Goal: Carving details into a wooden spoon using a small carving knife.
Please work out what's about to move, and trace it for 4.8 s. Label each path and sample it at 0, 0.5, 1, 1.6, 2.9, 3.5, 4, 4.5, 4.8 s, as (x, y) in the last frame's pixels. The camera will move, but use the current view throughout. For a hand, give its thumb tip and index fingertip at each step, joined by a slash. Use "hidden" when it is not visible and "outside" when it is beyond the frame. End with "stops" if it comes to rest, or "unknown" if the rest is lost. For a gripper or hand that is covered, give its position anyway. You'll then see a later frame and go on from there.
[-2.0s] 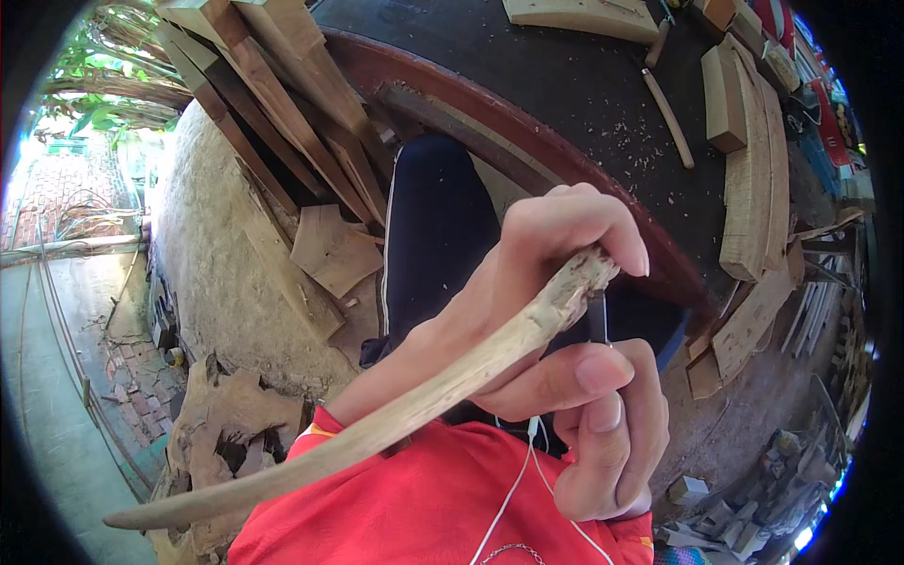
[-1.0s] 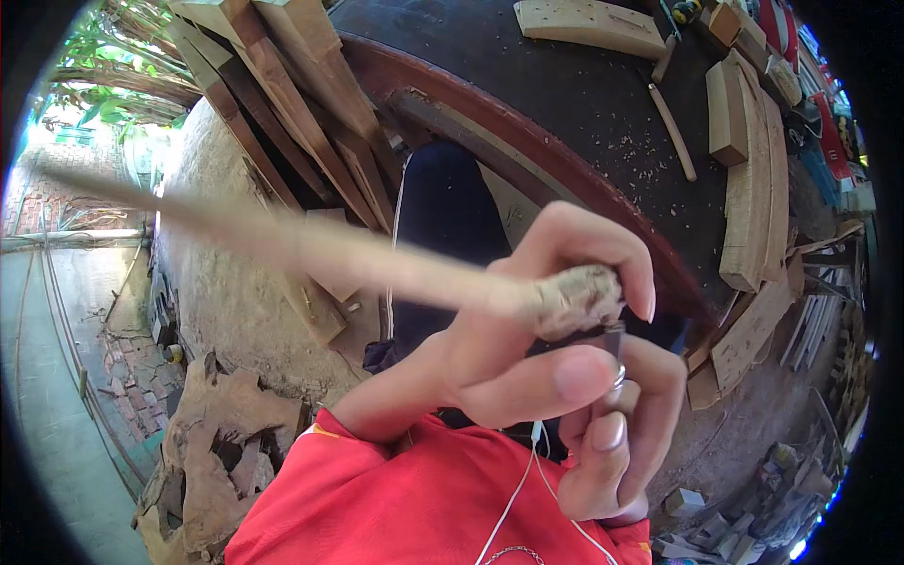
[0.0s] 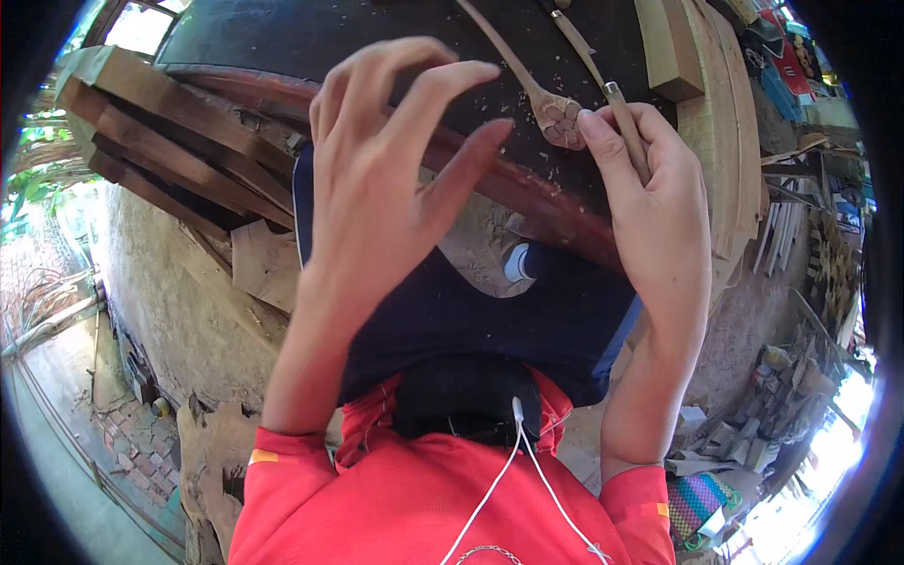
wooden spoon with carved head: (523, 76) (531, 85) (533, 94) (534, 100) (545, 106) (549, 107) (546, 97) stops
carving knife with pale handle: (631, 138) (633, 230) (614, 209) (602, 195) (616, 201) (640, 171) (653, 91) stops
carving knife with tan handle: (579, 45) (579, 45) (579, 45) (579, 45) (579, 45) (579, 45) (579, 45) (584, 41) (653, 58)
left hand: (482, 124)/(481, 66) (518, 175)/(530, 69) (552, 189)/(526, 67) (523, 169)/(510, 70) (507, 170)/(500, 78) (516, 172)/(507, 78) (552, 166)/(534, 66) (552, 156)/(529, 52) (525, 138)/(514, 50)
right hand: (594, 117)/(601, 127) (623, 215)/(611, 154) (613, 202)/(592, 145) (596, 204)/(581, 128) (630, 207)/(604, 133) (642, 169)/(621, 102) (584, 27)/(615, 24) (597, 17)/(627, 15) (649, 78)/(652, 72)

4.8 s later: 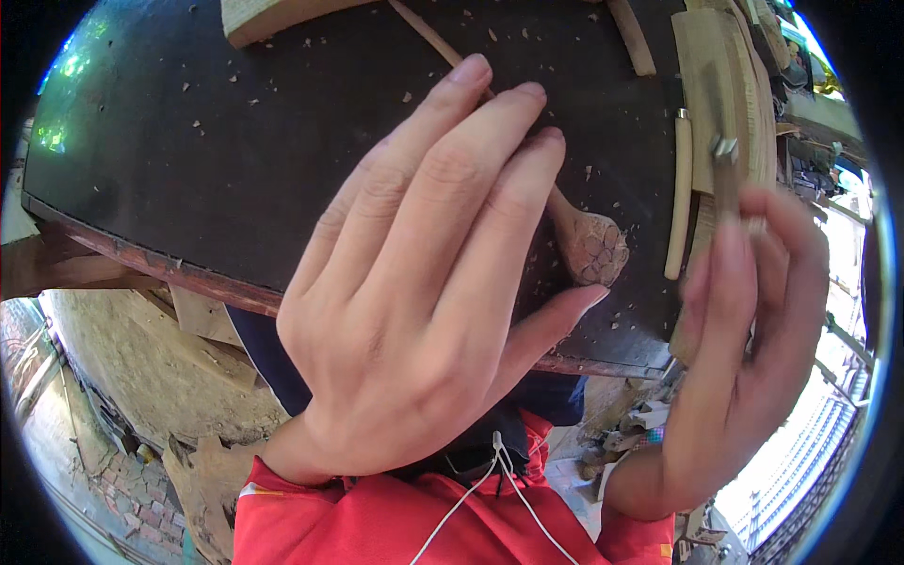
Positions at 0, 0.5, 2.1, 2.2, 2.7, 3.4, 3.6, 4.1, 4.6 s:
wooden spoon with carved head: (558, 206) (522, 182) (528, 193) (531, 194) (531, 184) (519, 202) (521, 208) (516, 186) (539, 257)
carving knife with tan handle: (726, 201) (642, 342) (633, 345) (643, 375) (645, 346) (622, 340) (680, 352) (740, 400) (676, 405)
left hand: (507, 236)/(513, 128) (476, 283)/(485, 194) (543, 316)/(538, 194) (535, 315)/(528, 194) (532, 327)/(521, 205) (527, 334)/(516, 217) (485, 311)/(490, 204) (528, 310)/(550, 223) (566, 362)/(579, 292)
right hand: (706, 216)/(704, 188) (659, 344)/(642, 283) (641, 314)/(627, 278) (647, 338)/(632, 300) (662, 350)/(643, 305) (643, 345)/(632, 299) (668, 371)/(679, 363) (757, 440)/(780, 399) (745, 474)/(706, 476)

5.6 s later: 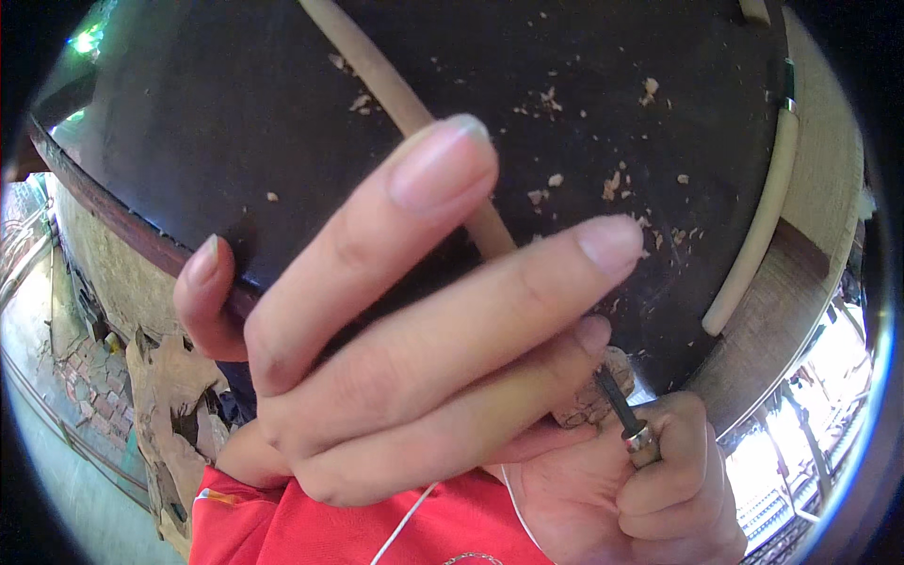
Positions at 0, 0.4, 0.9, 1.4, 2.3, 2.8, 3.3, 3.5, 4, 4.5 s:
wooden spoon with carved head: (489, 233) (487, 223) (479, 187) (493, 199) (477, 170) (504, 197) (494, 184) (501, 196) (529, 229) (519, 206)
carving knife with tan handle: (650, 463) (648, 459) (638, 420) (655, 439) (641, 434) (660, 439) (643, 439) (629, 461) (628, 471) (635, 449)
left hand: (520, 403)/(497, 335) (509, 403)/(494, 328) (538, 379)/(543, 292) (520, 398)/(514, 306) (520, 384)/(494, 291) (539, 372)/(551, 277) (510, 400)/(490, 323) (540, 386)/(521, 297) (552, 415)/(528, 344) (568, 398)/(545, 315)
right hand: outside outside/(646, 564) outside outside/(667, 561) outside outside outside outside outside outside

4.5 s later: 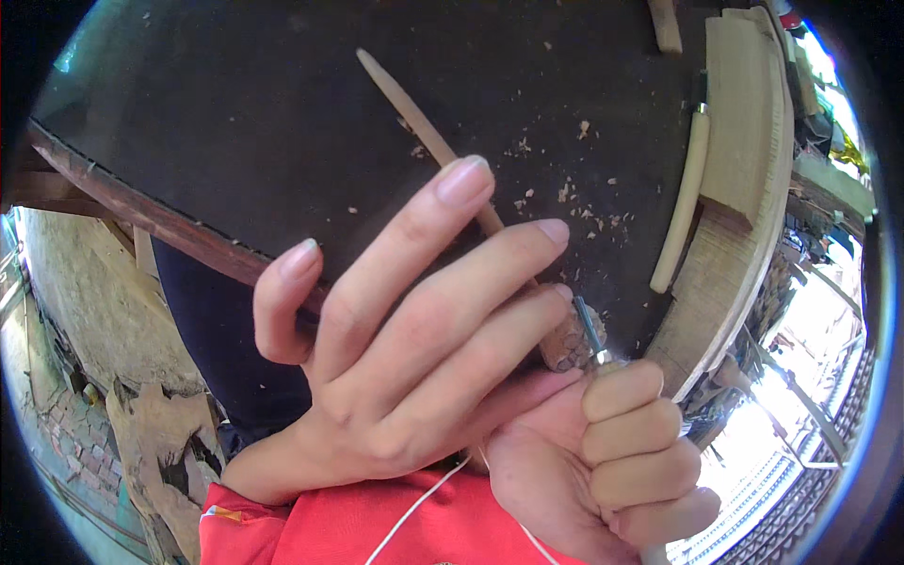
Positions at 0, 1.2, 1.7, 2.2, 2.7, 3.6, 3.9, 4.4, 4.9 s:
wooden spoon with carved head: (489, 220) (497, 273) (505, 275) (502, 246) (504, 251) (455, 335) (442, 328) (444, 308) (449, 333)
carving knife with tan handle: (616, 403) (612, 446) (619, 440) (604, 433) (617, 414) (607, 427) (600, 413) (622, 397) (624, 410)
left hand: (550, 370)/(521, 301) (553, 382)/(510, 323) (569, 379)/(521, 321) (565, 377)/(522, 322) (563, 375)/(527, 317) (547, 383)/(555, 320) (530, 380)/(546, 318) (532, 359)/(548, 310) (542, 387)/(556, 327)
right hand: outside/(610, 523) outside/(604, 549) outside/(600, 558) outside/(579, 549) outside/(591, 546) (667, 542)/(610, 524) outside/(596, 534) (680, 529)/(625, 505) (688, 516)/(642, 493)

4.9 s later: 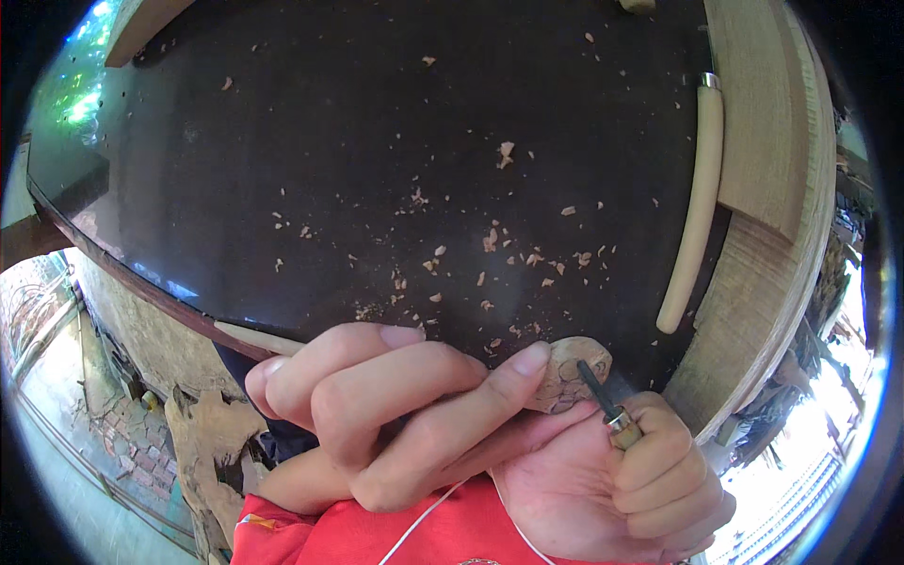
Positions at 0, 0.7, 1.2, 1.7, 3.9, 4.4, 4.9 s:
wooden spoon with carved head: (438, 367) (431, 381) (432, 388) (431, 377) (449, 373) (444, 381) (448, 387)
carving knife with tan handle: (636, 446) (637, 462) (635, 456) (616, 448) (640, 443) (662, 445) (661, 438)
left hand: (547, 417)/(533, 371) (550, 421)/(520, 372) (554, 425)/(513, 383) (535, 403)/(505, 374) (553, 386)/(545, 352) (560, 395)/(530, 374) (549, 402)/(524, 377)
right hand: outside/(640, 538) outside/(628, 561) outside/(642, 552) (711, 550)/(665, 533) outside/(606, 561) outside (733, 553)/(666, 544)

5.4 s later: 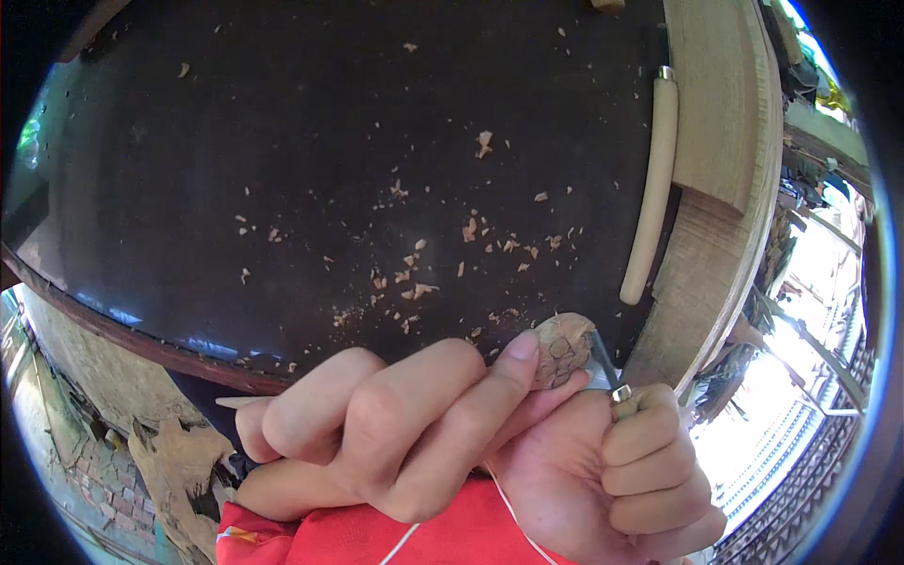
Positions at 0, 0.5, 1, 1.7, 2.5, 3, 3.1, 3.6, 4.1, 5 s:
wooden spoon with carved head: (424, 388) (433, 397) (447, 398) (440, 397) (440, 375) (440, 501) (427, 528) outside outside (494, 557)
carving knife with tan handle: (636, 421) (620, 428) (644, 403) (648, 399) (667, 408) (652, 512) (613, 547) outside outside (600, 562)
left hand: (528, 384)/(495, 360) (518, 389)/(503, 387) (526, 361)/(510, 381) (556, 355)/(520, 381) (553, 351)/(525, 320) (522, 464)/(507, 517) (505, 491)/(506, 542) (495, 545)/outside (534, 557)/outside outside/(517, 555)
right hand: outside/(633, 548) outside (698, 524)/(635, 522) (706, 502)/(648, 499) (733, 538)/(690, 518) (602, 527)/(628, 466) (526, 563)/(604, 497) outside outside outside

